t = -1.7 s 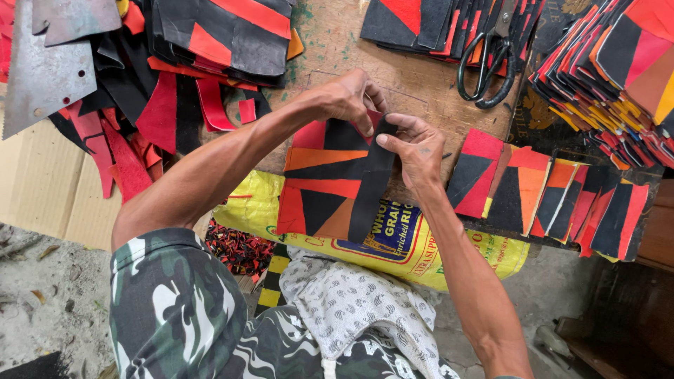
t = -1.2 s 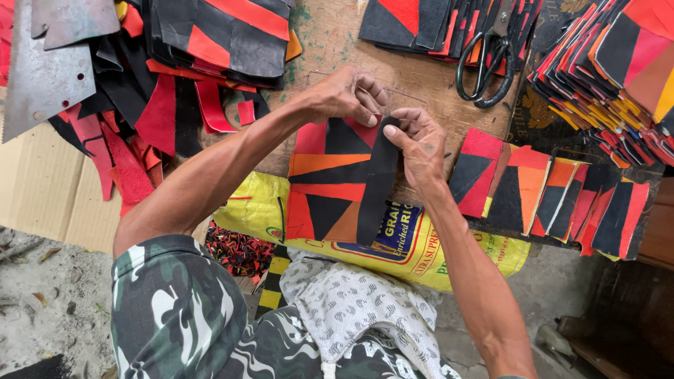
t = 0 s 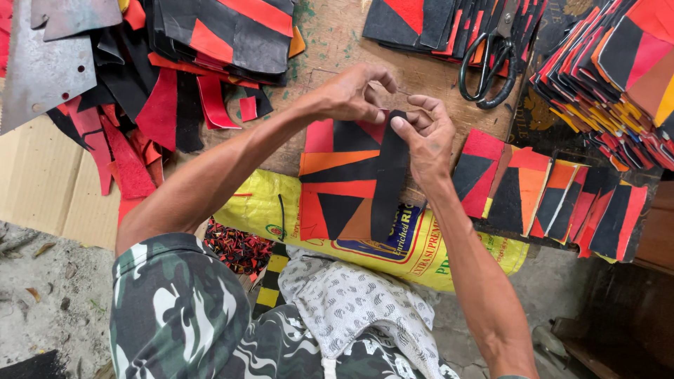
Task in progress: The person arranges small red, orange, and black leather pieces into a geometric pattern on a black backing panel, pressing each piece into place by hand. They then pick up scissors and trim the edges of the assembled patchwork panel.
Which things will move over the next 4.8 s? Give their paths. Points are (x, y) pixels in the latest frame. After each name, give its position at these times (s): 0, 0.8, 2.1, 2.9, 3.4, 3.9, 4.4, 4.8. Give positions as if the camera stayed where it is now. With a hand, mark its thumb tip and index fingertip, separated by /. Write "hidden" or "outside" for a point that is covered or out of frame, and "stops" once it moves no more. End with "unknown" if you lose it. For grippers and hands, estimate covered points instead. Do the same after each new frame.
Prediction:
red, orange and black patchwork leather panel: (353, 178) (353, 173) (356, 156) (354, 161) (355, 150) (355, 154) (357, 145) (377, 147)
left hand: (379, 124)/(391, 100) (373, 120)/(376, 97) (376, 117)/(393, 54) (375, 127)/(387, 92) (369, 158)/(376, 141) (368, 135)/(375, 122) (316, 157)/(310, 132) (313, 160)/(318, 152)
right hand: (392, 121)/(405, 104) (383, 125)/(387, 131) (387, 123)/(405, 80) (382, 127)/(402, 98) (401, 134)/(418, 93) (399, 137)/(421, 99) (395, 182)/(421, 144) (427, 164)/(442, 136)

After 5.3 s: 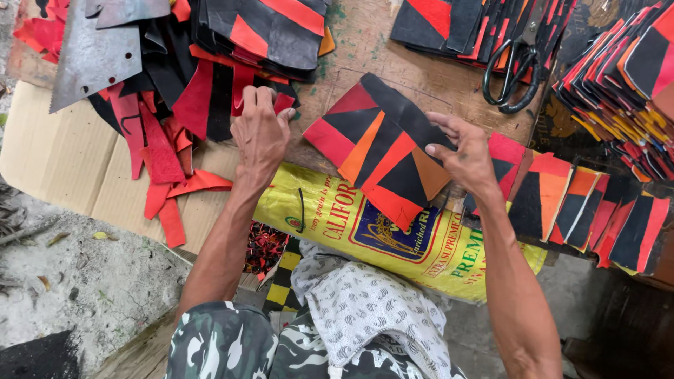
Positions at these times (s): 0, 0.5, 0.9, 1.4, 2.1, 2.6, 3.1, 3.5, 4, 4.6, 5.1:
red, orange and black patchwork leather panel: (381, 147) (376, 152) (379, 154) (378, 158) (376, 160) (378, 157) (381, 152) (376, 151) (370, 133) stops
small red leather square: (282, 102) (388, 108) hidden hidden hidden hidden (372, 49) (323, 143) (396, 107) (362, 112) (334, 117)
left hand: (291, 109)/(274, 101) (390, 115)/(386, 119) (393, 114)/(383, 123) (390, 125)/(377, 132) (387, 127)/(378, 134) (391, 123)/(380, 130) (369, 55)/(362, 62) (322, 148)/(315, 154) (398, 114)/(387, 119) (364, 227)/(354, 224) (339, 122)/(328, 127)
right hand: (426, 149)/(428, 113) (407, 133)/(406, 124) (407, 136)/(407, 126) (404, 140)/(404, 129) (403, 140)/(404, 129) (404, 138)/(405, 128) (408, 134)/(406, 116) (414, 133)/(413, 108) (407, 150)/(411, 144) (406, 149)/(409, 147) (418, 133)/(419, 113)

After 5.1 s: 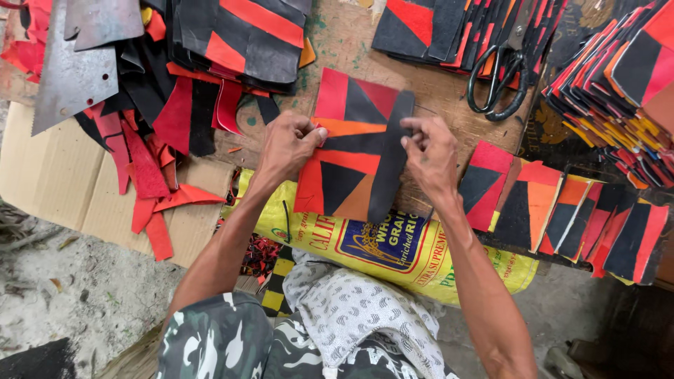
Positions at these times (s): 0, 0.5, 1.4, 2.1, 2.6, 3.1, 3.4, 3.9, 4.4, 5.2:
red, orange and black patchwork leather panel: (355, 145) (330, 129) (328, 126) (330, 125) (330, 123) (329, 122) (329, 122) (330, 126) stops
small red leather square: (318, 128) hidden hidden hidden hidden hidden hidden (371, 129) hidden hidden
left hand: (325, 133)/(314, 137) (385, 126)/(375, 130) (377, 136)/(367, 139) (383, 153)/(379, 152) (371, 158)/(371, 156) (381, 157)/(379, 154) (386, 158)/(386, 154) (374, 131)/(360, 138) (380, 135)/(369, 140) (385, 87)/(382, 87)
right hand: (406, 141)/(406, 122) (394, 155)/(396, 148) (393, 158)/(399, 154) (396, 164)/(429, 115) (395, 166)/(429, 115) (393, 166)/(432, 115) (394, 166)/(438, 115) (393, 165)/(408, 130) (393, 165)/(392, 144) (393, 165)/(391, 143)

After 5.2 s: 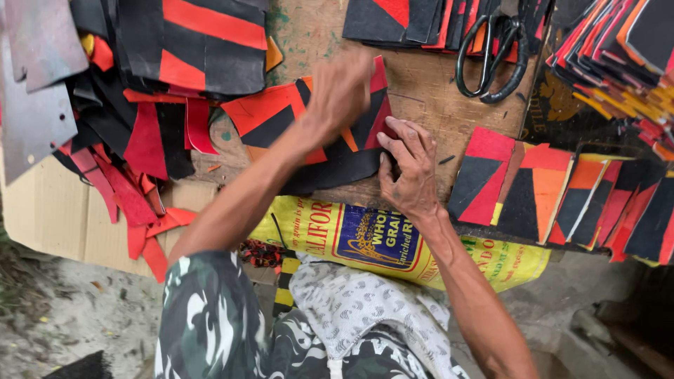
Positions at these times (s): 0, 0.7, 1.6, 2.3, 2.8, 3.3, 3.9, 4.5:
red, orange and black patchwork leather panel: (312, 128) (340, 179) (342, 177) (349, 171) (346, 173) (358, 162) stops
small red leather square: hidden hidden hidden (340, 100) (310, 220) (299, 151) hidden hidden
left hand: (368, 76)/(364, 75) (356, 121)/(345, 126) (359, 125)/(353, 125) (337, 102)/(326, 110) (306, 221)/(305, 233) (297, 151)/(289, 158) (336, 120)/(330, 125) (330, 110)/(326, 117)
right hand: (387, 158)/(382, 136) (370, 137)/(369, 129) (371, 139)/(370, 131) (332, 231)/(324, 220) (419, 148)/(417, 137) (396, 164)/(394, 151) (349, 148)/(349, 134) (362, 138)/(358, 128)

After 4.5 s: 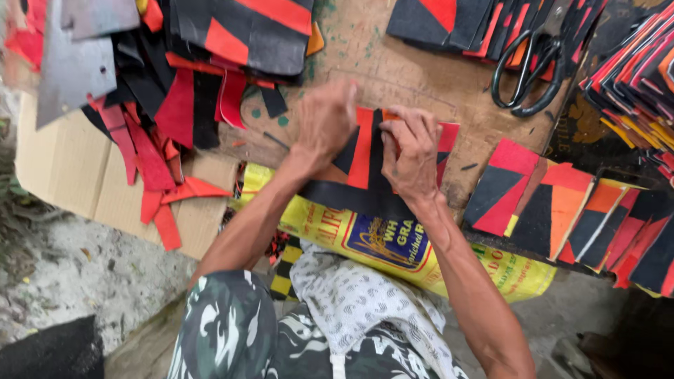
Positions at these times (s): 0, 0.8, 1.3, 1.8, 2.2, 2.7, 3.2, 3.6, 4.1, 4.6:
left hand: (358, 105)/(353, 112) (370, 134)/(362, 141) (371, 130)/(362, 140) (372, 130)/(363, 141) (372, 132)/(363, 142) (371, 136)/(364, 145) (368, 155)/(357, 169) (366, 154)/(355, 164) (328, 116)/(318, 126) (325, 118)/(319, 130)
right hand: (387, 137)/(385, 127) (386, 145)/(386, 135) (385, 144)/(385, 134) (385, 144)/(385, 136) (386, 145)/(384, 134) (385, 142)/(385, 136) (383, 139)/(384, 134) (382, 136)/(385, 129) (350, 230)/(348, 188) (305, 302)/(312, 294)

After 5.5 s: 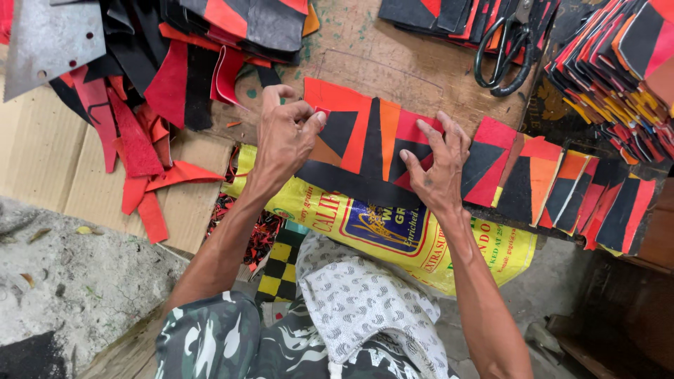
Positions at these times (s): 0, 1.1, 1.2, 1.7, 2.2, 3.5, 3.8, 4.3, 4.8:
red, orange and black patchwork leather panel: (372, 145) (346, 105) (347, 105) (346, 102) (347, 102) (346, 97) (346, 107) (349, 107) (351, 101)
small red leather square: (322, 115) hidden hidden hidden hidden (313, 22) (345, 29) (347, 36) (339, 69)
left hand: (322, 117)/(312, 120) (359, 153)/(351, 157) (358, 152)/(353, 153) (357, 142)/(351, 145) (355, 138)/(347, 140) (312, 27)/(303, 32) (346, 31)/(333, 28) (337, 32)/(328, 29) (340, 73)/(331, 77)
right hand: (404, 156)/(420, 124) (378, 146)/(380, 141) (377, 146)/(379, 142) (376, 144)/(379, 141) (377, 144)/(379, 138) (353, 169)/(348, 164) (359, 99)/(363, 64) (310, 203)/(287, 163) (375, 144)/(381, 115)

